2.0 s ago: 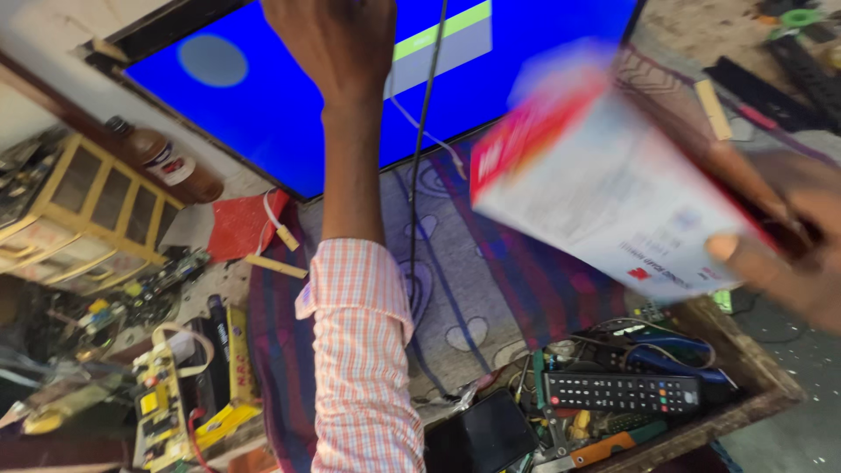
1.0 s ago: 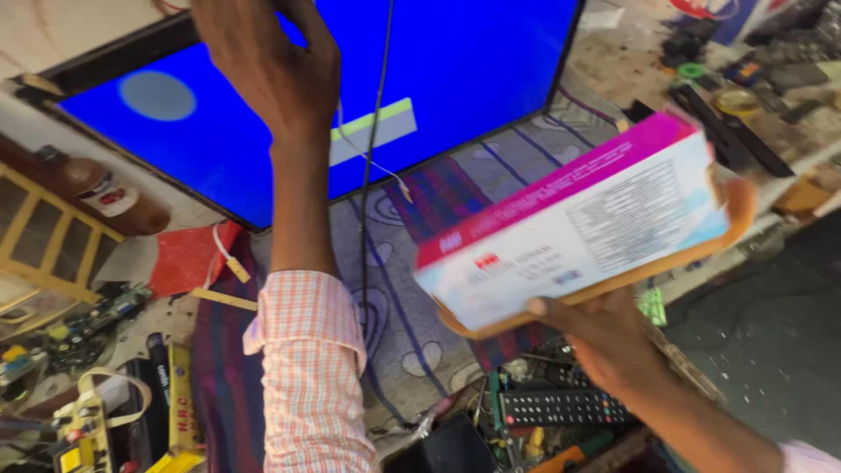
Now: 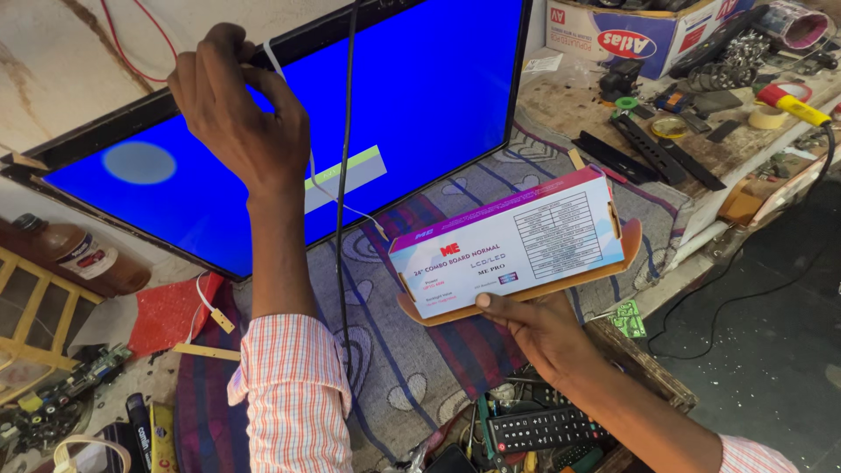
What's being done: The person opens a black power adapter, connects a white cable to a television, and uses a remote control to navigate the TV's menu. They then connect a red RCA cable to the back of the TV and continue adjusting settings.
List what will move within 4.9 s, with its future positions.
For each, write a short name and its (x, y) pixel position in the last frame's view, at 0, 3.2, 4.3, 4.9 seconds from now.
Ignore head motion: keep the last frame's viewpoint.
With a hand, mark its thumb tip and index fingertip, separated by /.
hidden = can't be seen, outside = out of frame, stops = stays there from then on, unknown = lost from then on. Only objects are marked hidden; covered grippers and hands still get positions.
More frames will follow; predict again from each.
white and red cardboard box: (510, 247) (667, 145) stops
black remote control: (549, 428) (570, 380) (586, 367) (595, 376)
left hand: (243, 82)/(247, 44) (234, 53)/(222, 53) (211, 59)/outside (213, 61)/outside
right hand: (488, 305)/(491, 268) (551, 377)/(521, 322) (589, 337)/(511, 299) (596, 342)/(513, 303)

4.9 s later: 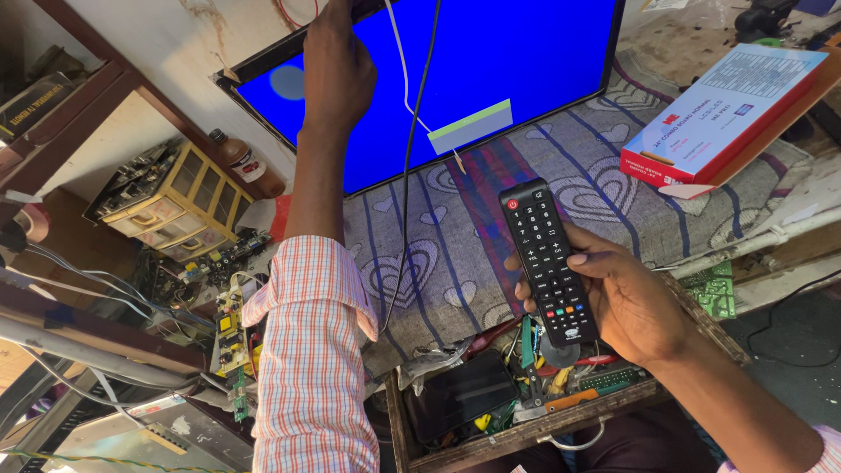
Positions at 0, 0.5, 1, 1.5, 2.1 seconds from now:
black remote control: (549, 265) (553, 266) (551, 268) (561, 284) (552, 318)
right hand: (577, 259)/(527, 228) (583, 249)/(531, 225) (575, 254)/(532, 232) (554, 262)/(532, 243) (540, 288)/(526, 291)

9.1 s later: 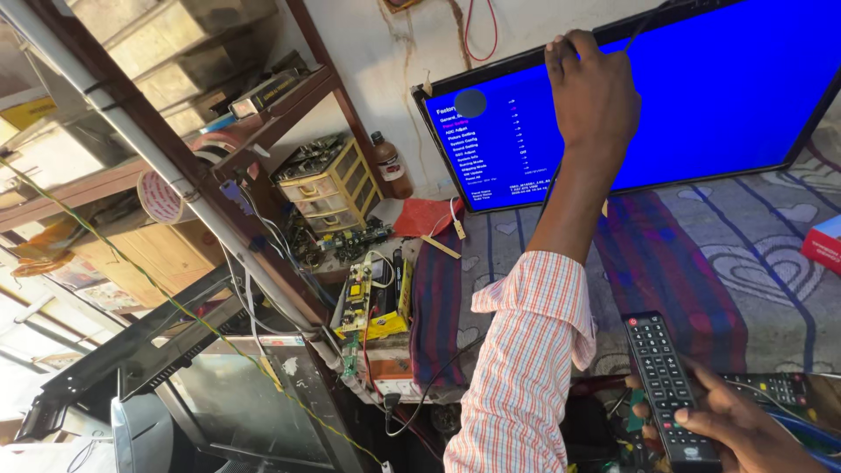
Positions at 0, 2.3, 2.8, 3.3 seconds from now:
black remote control: (670, 392) (667, 394) (670, 391) (674, 371)
right hand: (679, 407)/(665, 366) (672, 398)/(653, 381) (707, 405)/(662, 354) (691, 392)/(666, 351)

